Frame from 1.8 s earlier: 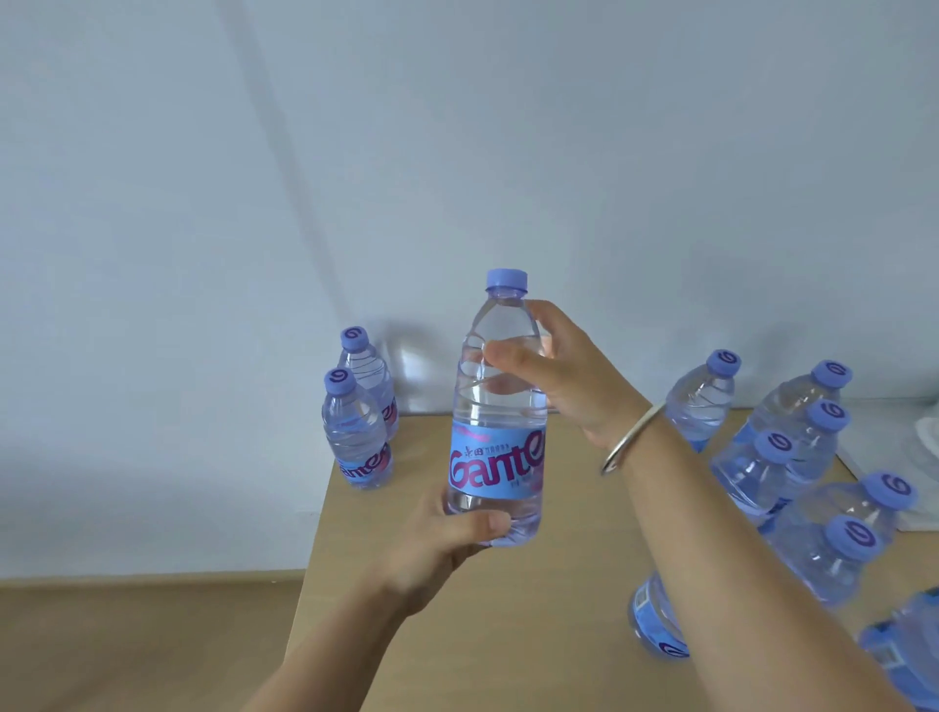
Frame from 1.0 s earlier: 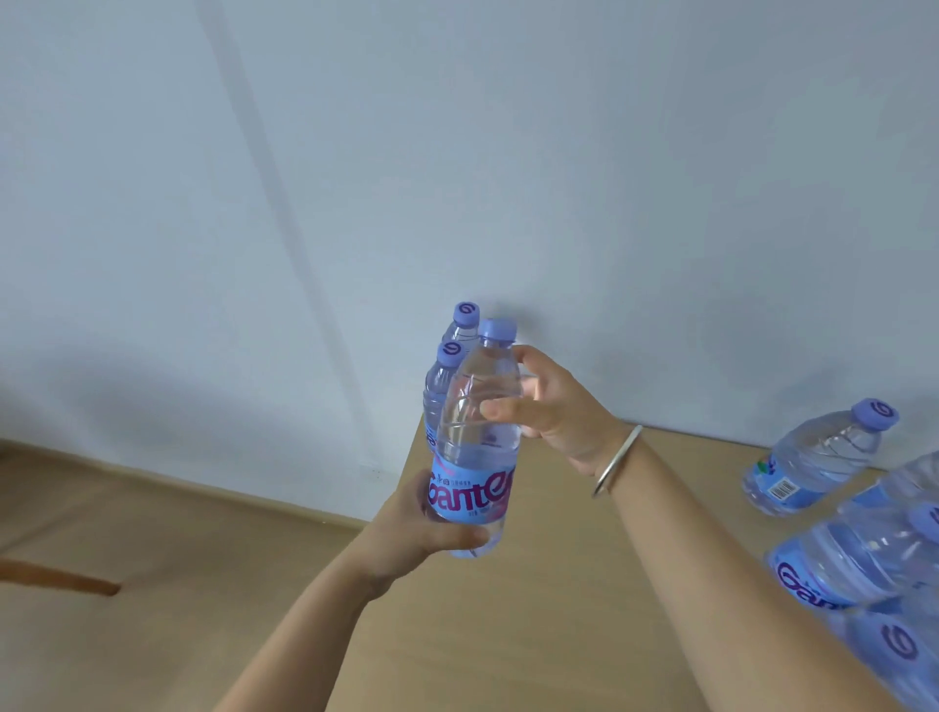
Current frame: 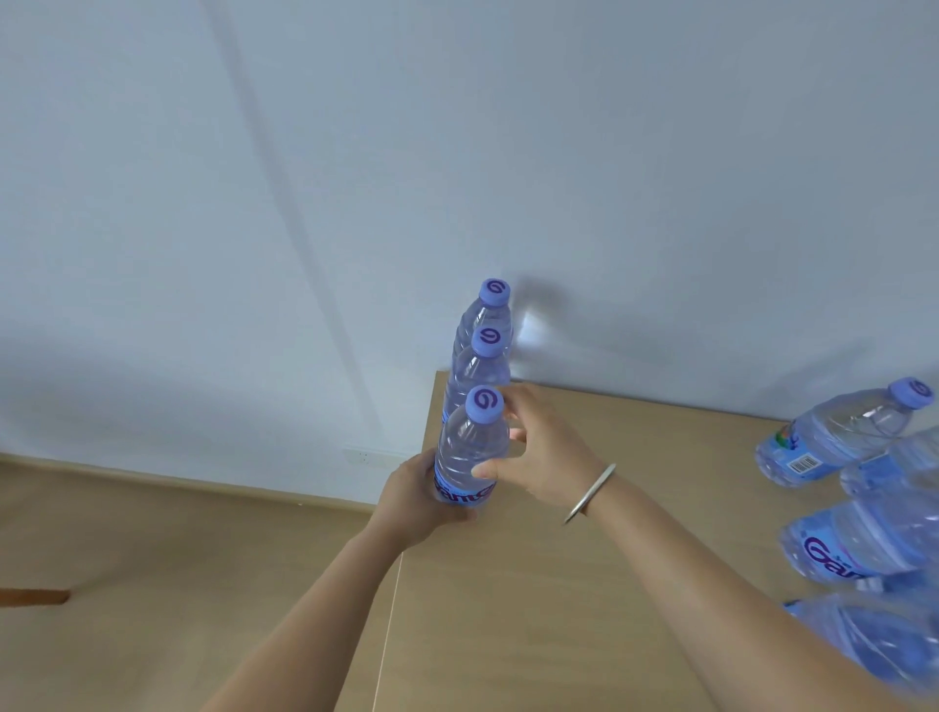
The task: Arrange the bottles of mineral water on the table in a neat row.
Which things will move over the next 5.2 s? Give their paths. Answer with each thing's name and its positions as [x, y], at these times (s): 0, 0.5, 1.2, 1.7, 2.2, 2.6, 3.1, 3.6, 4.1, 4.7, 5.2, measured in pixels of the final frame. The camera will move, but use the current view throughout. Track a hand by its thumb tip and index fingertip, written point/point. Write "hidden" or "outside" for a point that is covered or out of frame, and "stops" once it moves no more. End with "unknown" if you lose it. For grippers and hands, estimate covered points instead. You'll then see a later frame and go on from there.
clear water bottle with blue cap and label: [858, 634] [858, 634] [858, 634] [920, 687] outside [709, 621] [493, 539] [457, 522] [464, 524] stops
left hand: [474, 516]/[463, 463] [500, 551]/[462, 497] outside/[744, 609] outside/[750, 605] outside outside/[685, 673] [491, 630]/[478, 562] [457, 594]/[448, 531] [465, 596]/[452, 531] [555, 676]/[512, 590] [809, 683]/[753, 599]
right hand: [473, 463]/[474, 392] [509, 495]/[518, 420] [913, 658]/outside [905, 637]/[931, 604] [914, 623]/[880, 588] [693, 545]/[674, 487] [470, 550]/[481, 499] [424, 542]/[446, 485] [434, 538]/[457, 473] [524, 547]/[556, 466] outside

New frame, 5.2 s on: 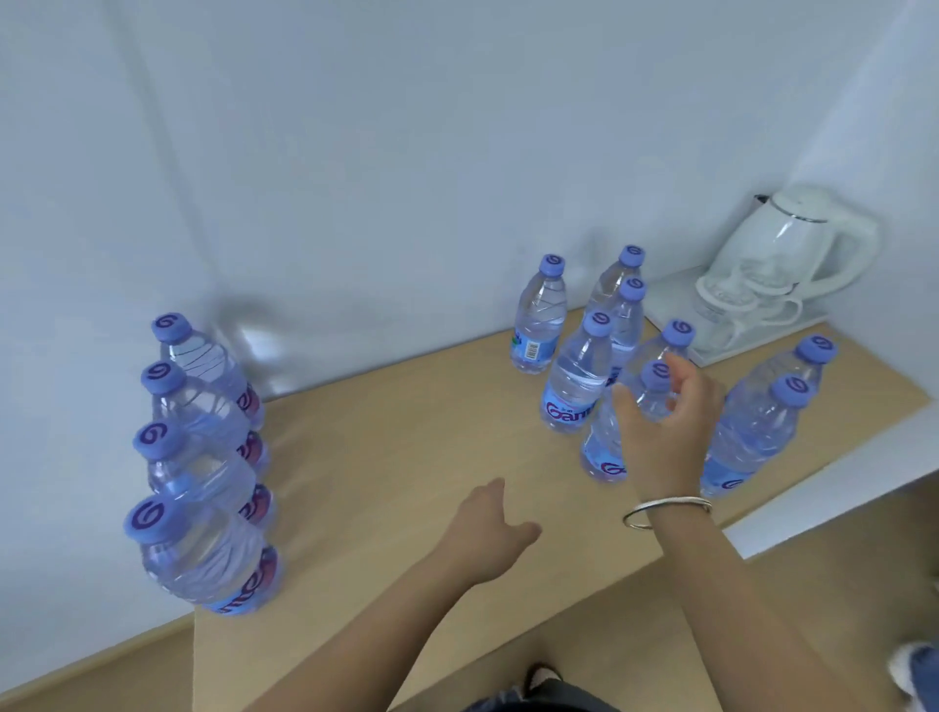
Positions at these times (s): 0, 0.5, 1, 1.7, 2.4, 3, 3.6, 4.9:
clear water bottle with blue cap and label: [622, 424] [620, 421] [589, 403] [457, 386] [311, 373] [264, 363] stops
clear water bottle with blue cap and label: [540, 314] [540, 314] [540, 314] [540, 314] [540, 314] [540, 314] [540, 314] [500, 322]
left hand: [537, 516]/[502, 476] [596, 496]/[547, 441] [634, 487]/[608, 463] [492, 475]/[476, 450] [341, 441]/[319, 429] [316, 428]/[297, 418] [313, 412]/[316, 414] [411, 408]/[404, 399]
right hand: [614, 386]/[656, 354] [602, 391]/[632, 367] [587, 340]/[573, 319] [437, 327]/[421, 301] [283, 365]/[300, 337] [251, 376]/[254, 335] [261, 371]/[275, 325] [484, 294]/[513, 285]

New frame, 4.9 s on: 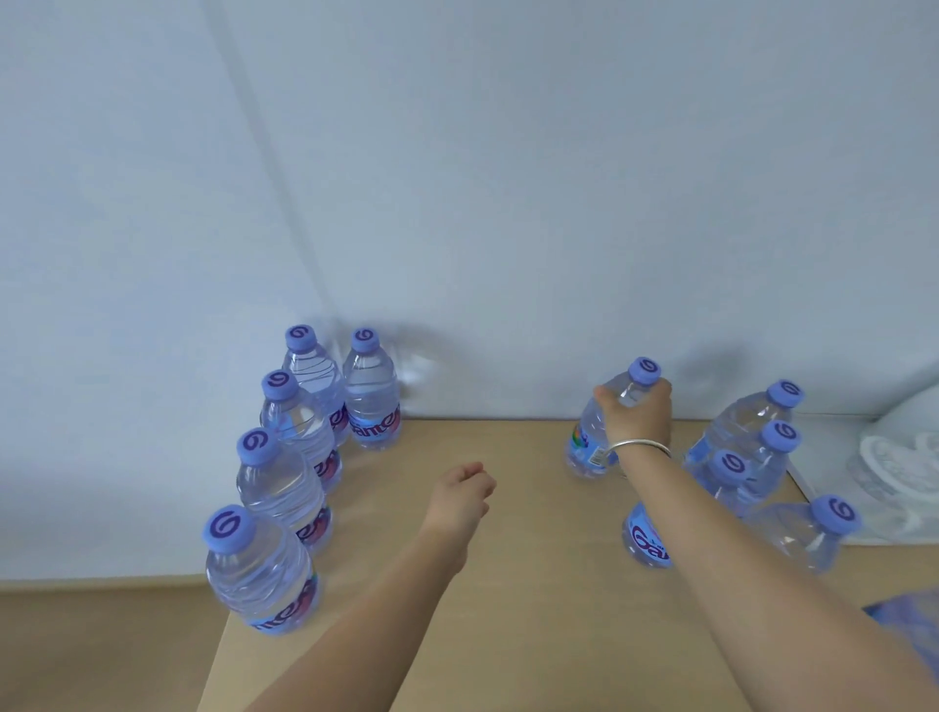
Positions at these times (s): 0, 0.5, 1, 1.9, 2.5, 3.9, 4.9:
clear water bottle with blue cap and label: [609, 418] [489, 359] [451, 379] [438, 417] [381, 436] [364, 433] [364, 433]
clear water bottle with blue cap and label: [690, 506] [690, 506] [690, 506] [690, 506] [690, 506] [690, 506] [612, 448]
left hand: [491, 484]/[486, 468] [435, 414]/[469, 435] [407, 474]/[458, 430] [439, 517]/[442, 475] [412, 526]/[376, 487] [497, 549]/[451, 513] [602, 552]/[570, 484]
right hand: [600, 385]/[635, 384] [490, 315]/[507, 297] [457, 285]/[447, 290] [418, 353]/[433, 359] [349, 438]/[391, 397] [624, 438]/[648, 410] [627, 358]/[631, 366]

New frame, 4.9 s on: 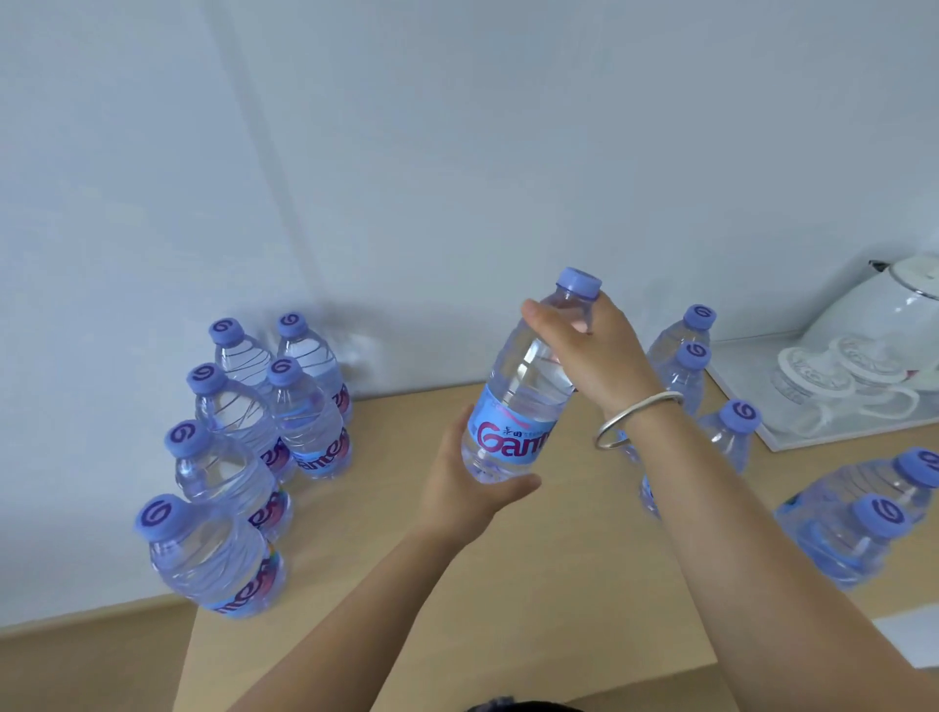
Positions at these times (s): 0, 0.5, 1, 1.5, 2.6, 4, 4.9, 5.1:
clear water bottle with blue cap and label: [525, 385] [466, 382] [425, 392] [327, 465] [299, 469] stops
clear water bottle with blue cap and label: [719, 443] [719, 443] [719, 443] [719, 443] [719, 443] [688, 454] [476, 442] [438, 458]
left hand: [535, 485]/[502, 428] [484, 515]/[496, 462] [454, 513]/[441, 450] [368, 557]/[339, 513] [361, 543]/[340, 520] [644, 524]/[602, 453] [473, 561]/[494, 515] [443, 586]/[462, 538]
right hand: [526, 298]/[538, 306] [452, 338]/[451, 300] [410, 332]/[414, 312] [282, 468]/[322, 408] [286, 503]/[306, 412] [697, 390]/[705, 409] [466, 370]/[455, 355] [416, 394]/[416, 374]

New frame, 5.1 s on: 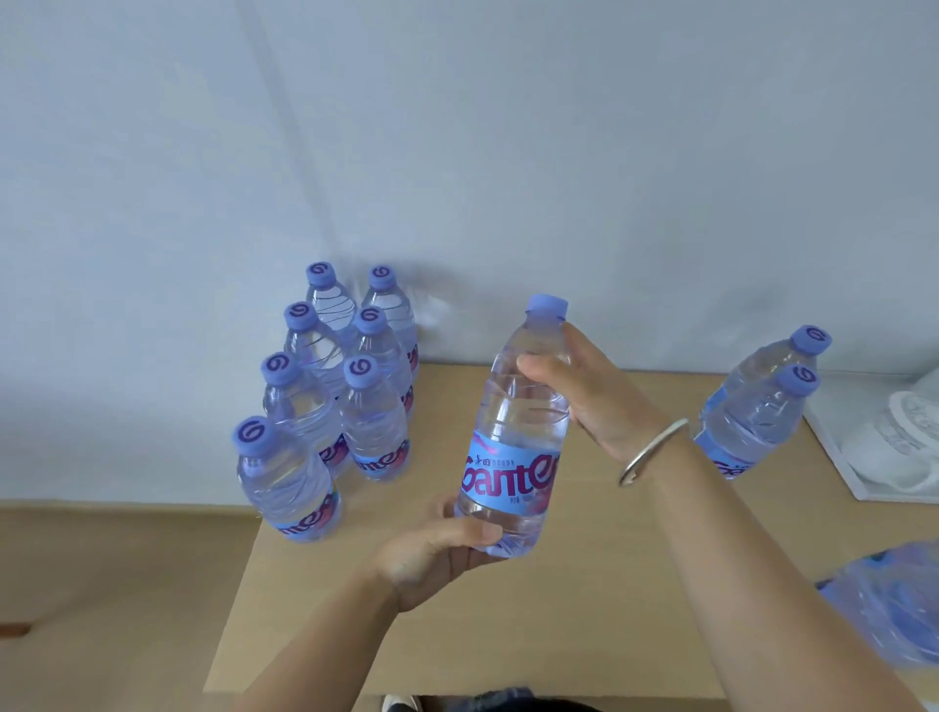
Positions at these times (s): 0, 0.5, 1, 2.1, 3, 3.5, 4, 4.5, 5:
clear water bottle with blue cap and label: [519, 433] [399, 469] [364, 481] stops
clear water bottle with blue cap and label: [753, 421] [753, 421] [753, 421] [753, 421] [745, 422] [653, 379] [601, 379] [546, 387] [471, 360]
left hand: [511, 558]/[526, 515] [421, 566]/[412, 523] [381, 555]/[359, 520] [528, 538]/[492, 485] [652, 486]/[613, 415] [637, 466]/[609, 405] [598, 475]/[592, 456] [541, 475]/[545, 453] [490, 430]/[478, 411]
right hand: [513, 365]/[510, 346] [361, 462]/[373, 420] [330, 487]/[349, 431] [510, 447]/[534, 419] [731, 388]/[771, 392] [663, 325]/[689, 330] [617, 321]/[620, 311] [542, 342]/[551, 334] [457, 356]/[473, 321]

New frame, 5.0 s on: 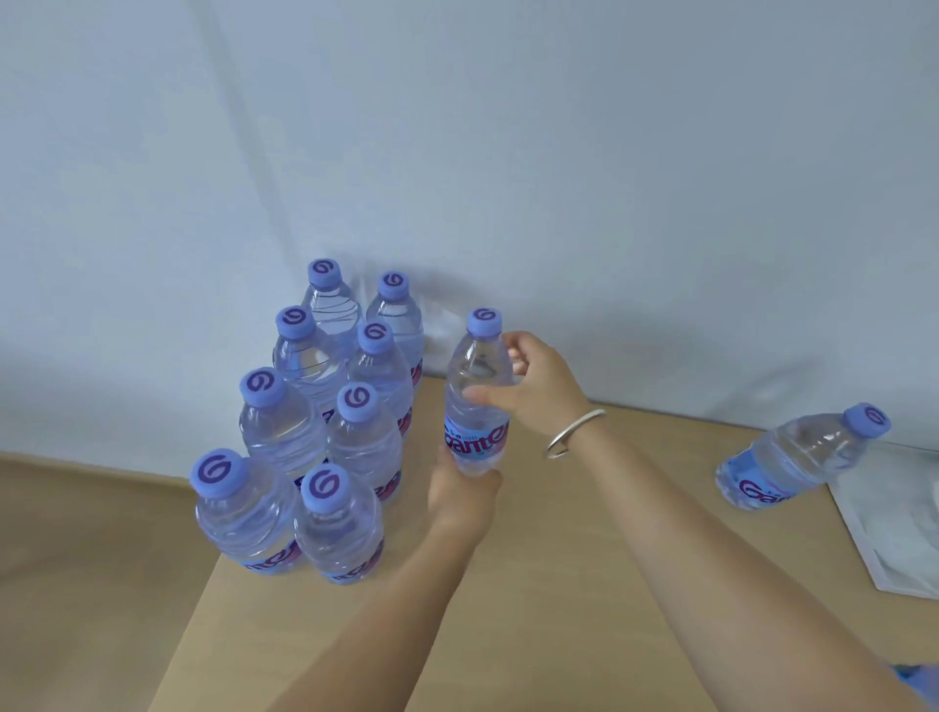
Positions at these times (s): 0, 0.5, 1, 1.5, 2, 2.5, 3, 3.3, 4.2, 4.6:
clear water bottle with blue cap and label: [478, 393] [452, 352] [454, 342] stops
clear water bottle with blue cap and label: [797, 458] [797, 458] [797, 458] [803, 458] [782, 457] [648, 385] [593, 398] [571, 382] [454, 389] [444, 397]
left hand: [490, 472]/[478, 448] [459, 421]/[449, 406] [474, 403]/[452, 395] [570, 473]/[546, 437] [584, 484]/[576, 445] [642, 506]/[615, 433] [593, 547]/[606, 495] [587, 518]/[558, 448] [479, 491]/[450, 460] unknown
right hand: [463, 391]/[486, 351] [441, 361]/[464, 318] [444, 361]/[477, 315] [785, 444]/[863, 431] [775, 436]/[834, 437] [681, 349]/[735, 341] [624, 336]/[648, 317] [579, 336]/[622, 306] [427, 393]/[462, 345] [421, 410]/[452, 355]

